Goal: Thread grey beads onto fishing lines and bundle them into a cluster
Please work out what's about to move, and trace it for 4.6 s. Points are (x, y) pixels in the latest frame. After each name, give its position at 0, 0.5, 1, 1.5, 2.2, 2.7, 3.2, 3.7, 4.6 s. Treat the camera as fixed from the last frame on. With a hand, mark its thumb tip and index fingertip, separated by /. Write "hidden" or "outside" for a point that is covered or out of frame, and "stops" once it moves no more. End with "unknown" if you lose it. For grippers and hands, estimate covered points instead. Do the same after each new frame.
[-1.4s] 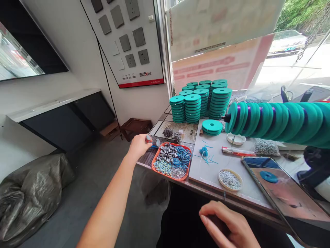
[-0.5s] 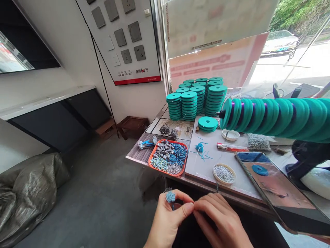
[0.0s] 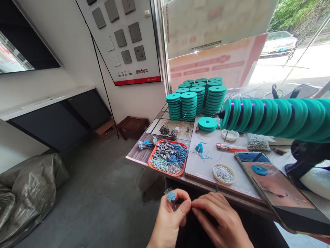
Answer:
small light-blue bead bundle: (171, 196) (170, 195) (166, 198) (169, 197) (165, 201) (162, 206) (167, 207) (171, 205) (158, 206)
fishing line with dark sinker: (217, 187) (216, 187) (216, 187) (217, 187) (216, 187) (212, 189) (212, 194) (213, 193) hidden
left hand: (193, 199)/(190, 205) (192, 199)/(187, 189) (185, 196)/(186, 192) (189, 196)/(188, 202) (187, 198)/(186, 206) (186, 203)/(184, 199) (185, 207)/(184, 202) (191, 205)/(190, 214) (179, 205)/(177, 215)
right hand: (195, 208)/(192, 210) (195, 207)/(191, 210) (195, 206)/(192, 209) (197, 204)/(192, 209) (195, 206)/(191, 210) (197, 207)/(196, 213) (193, 208)/(195, 217) (195, 209)/(194, 214) (204, 203)/(193, 207)

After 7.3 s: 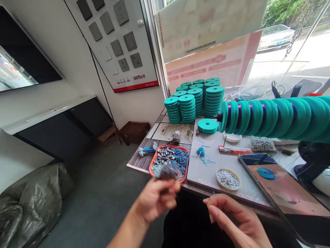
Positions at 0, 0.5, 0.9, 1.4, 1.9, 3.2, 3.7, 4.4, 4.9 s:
small light-blue bead bundle: hidden (180, 213) (177, 218) (166, 221) (166, 223) hidden hidden (164, 135) (171, 142)
large spiky grey bead cluster: (168, 173) (190, 202) (187, 208) (174, 208) (174, 209) (184, 237) (176, 180) (170, 133) (178, 143)
fishing line with dark sinker: (213, 193) (221, 193) (220, 194) (226, 202) (224, 200) (226, 201) (219, 196) (224, 189) (232, 189)
left hand: (176, 177)/(174, 184) (201, 206)/(208, 231) (202, 211)/(202, 216) (189, 207)/(186, 213) (189, 207)/(185, 209) (193, 219)/(197, 222) unknown
right hand: (209, 208)/(207, 215) (209, 205)/(208, 207) (207, 208)/(206, 214) (211, 222)/(207, 231) (208, 222)/(204, 232) (208, 222)/(207, 227) (189, 218)/(204, 226) (193, 210)/(204, 215) (215, 212)/(213, 216)

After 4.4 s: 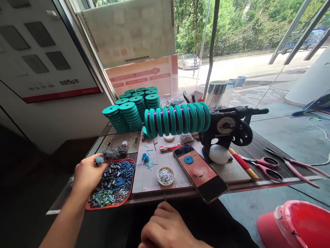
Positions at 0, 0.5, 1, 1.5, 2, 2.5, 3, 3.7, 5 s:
small light-blue bead bundle: (100, 161) (103, 169) (124, 238) (122, 245) (123, 241) (122, 242) (123, 246) outside outside
large spiky grey bead cluster: (112, 154) (123, 161) stops
fishing line with dark sinker: (164, 196) (165, 197) (158, 210) (159, 212) (156, 213) (157, 211) (165, 207) (166, 212) hidden
left hand: (113, 157)/(110, 160) (115, 174)/(111, 166) (131, 235)/(137, 232) (132, 243)/outside (133, 243)/(134, 247) (132, 243)/(133, 247) (130, 240)/outside (125, 243)/outside outside
right hand: (135, 243)/(146, 241) (146, 237)/(151, 239) (152, 239)/outside (150, 245)/outside (149, 245)/outside (148, 241)/outside (148, 235)/outside outside outside

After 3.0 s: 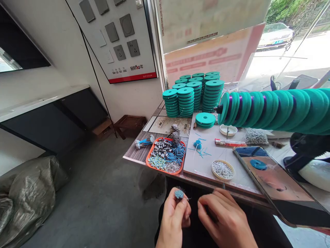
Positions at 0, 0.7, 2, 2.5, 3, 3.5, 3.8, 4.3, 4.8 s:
small light-blue bead bundle: (179, 195) (176, 196) (173, 211) (181, 204) (188, 196) (214, 130) (212, 129) (212, 127) (210, 132)
fishing line with dark sinker: (224, 187) (225, 191) hidden hidden (226, 154) (229, 149) (226, 148) stops
left hand: (187, 194)/(185, 206) (183, 193)/(185, 204) (189, 216)/(185, 223) unknown
right hand: (203, 199)/(202, 212) (196, 205)/(193, 213) (202, 217)/(200, 215) (219, 160)/(206, 160) (230, 166)/(217, 173) (229, 177)/(218, 185) (231, 176)/(221, 185) (229, 173)/(218, 181) (227, 175)/(216, 182)

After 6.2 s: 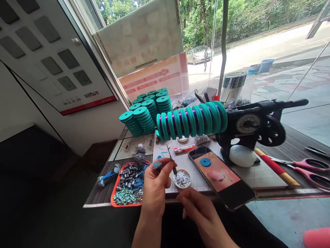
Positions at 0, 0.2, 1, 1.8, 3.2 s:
small light-blue bead bundle: (157, 166) (157, 167) (157, 171) (149, 182) (144, 193)
fishing line with dark sinker: (175, 171) (175, 171) (174, 170) (172, 152) (172, 152)
left hand: (172, 161)/(170, 161) (172, 163)/(171, 163) (171, 167)/(172, 166) (169, 179)/(163, 171) (164, 189)/(158, 179)
right hand: (180, 196)/(179, 206) (180, 197)/(180, 207) (179, 198)/(179, 207) (235, 182)/(231, 170) unknown

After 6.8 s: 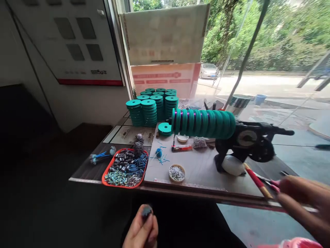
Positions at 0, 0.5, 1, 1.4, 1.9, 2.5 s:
small light-blue bead bundle: (147, 212) (132, 225) (134, 226) (134, 224) (140, 223) (139, 224)
left hand: (156, 212)/(152, 232) (142, 223)/(138, 239) (142, 223)/(139, 241) (144, 223)/(144, 232) (147, 224)/(146, 231) (148, 223)/(145, 235)

